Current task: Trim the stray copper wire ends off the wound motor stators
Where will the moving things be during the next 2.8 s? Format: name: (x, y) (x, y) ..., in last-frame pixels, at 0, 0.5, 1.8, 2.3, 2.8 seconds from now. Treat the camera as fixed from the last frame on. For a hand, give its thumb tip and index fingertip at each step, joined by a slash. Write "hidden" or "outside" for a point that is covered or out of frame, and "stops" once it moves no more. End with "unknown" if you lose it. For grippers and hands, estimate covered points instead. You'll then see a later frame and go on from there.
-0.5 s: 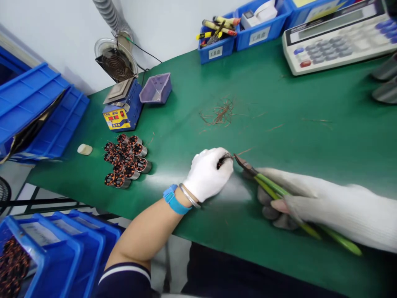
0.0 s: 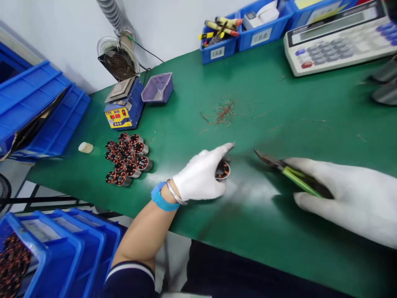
copper-wound motor stator: (222, 171) (224, 165) (235, 172) (230, 166) (230, 168)
green-handled cutting pliers: (286, 184) (296, 178) (351, 205) stops
left hand: (223, 182)/(228, 146) (232, 176)/(222, 143) (241, 180)/(234, 135) (244, 174)/(219, 135) (240, 167)/(220, 152)

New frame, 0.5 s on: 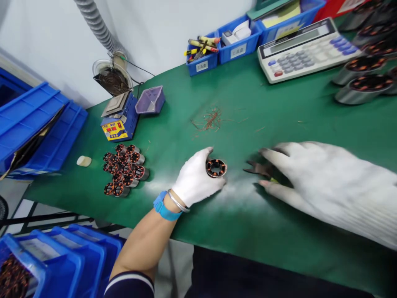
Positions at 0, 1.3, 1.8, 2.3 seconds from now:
copper-wound motor stator: (216, 169) (226, 175) (221, 170) (222, 171)
green-handled cutting pliers: (274, 177) (314, 198) stops
left hand: (224, 179)/(213, 148) (233, 182)/(221, 141) (234, 176)/(209, 141) (229, 170)/(212, 156)
right hand: (260, 177)/(260, 160) (226, 162)/(231, 168) (225, 158)/(226, 159) (236, 179)/(238, 163)

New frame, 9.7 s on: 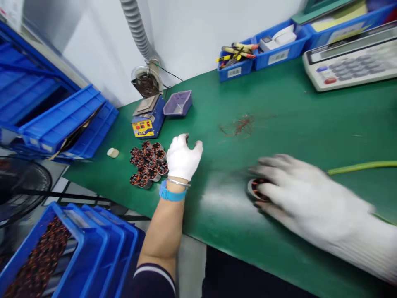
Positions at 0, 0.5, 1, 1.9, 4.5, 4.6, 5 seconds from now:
copper-wound motor stator: (163, 168) (167, 170) (264, 187) (257, 180) (278, 191) (279, 191) (269, 184)
left hand: (196, 142)/(187, 136) (169, 175)/(168, 171) (281, 216)/(261, 148) (274, 194)/(248, 144) (281, 195)/(277, 192) (279, 193)/(277, 191) (271, 182)/(258, 159)

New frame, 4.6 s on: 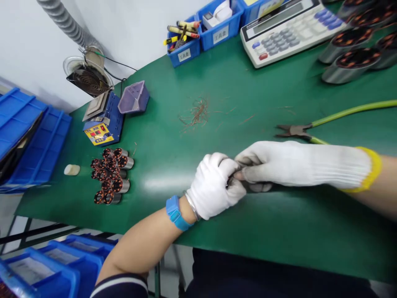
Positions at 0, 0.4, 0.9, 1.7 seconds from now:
copper-wound motor stator: (234, 177) (224, 174) (238, 184) (226, 182)
left hand: (237, 178)/(235, 176) (225, 172)/(214, 148) (239, 206)/(222, 204) (253, 196)/(235, 187)
right hand: (233, 180)/(250, 188) (233, 177)/(255, 180) unknown

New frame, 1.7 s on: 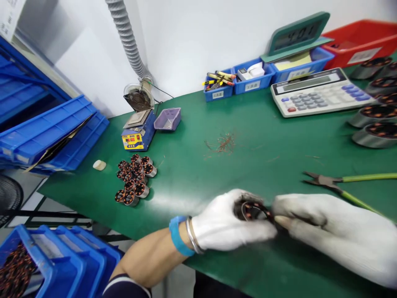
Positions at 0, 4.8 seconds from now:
copper-wound motor stator: (250, 210) (229, 198)
left hand: (280, 227)/(259, 218) (240, 215)/(227, 162)
right hand: (269, 217)/(287, 234) (240, 186)/(236, 186)

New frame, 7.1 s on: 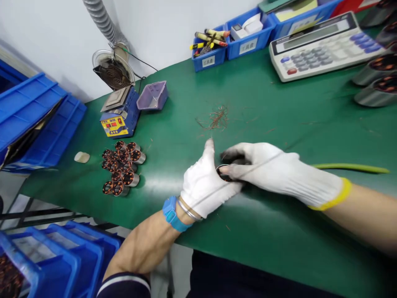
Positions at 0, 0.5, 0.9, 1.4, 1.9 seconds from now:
copper-wound motor stator: (226, 173) (232, 180) (234, 183) (237, 186) (239, 190)
left hand: (241, 180)/(207, 139) (244, 180)/(222, 159) (222, 151)/(213, 157) (253, 197)/(232, 185) (249, 174)/(241, 153)

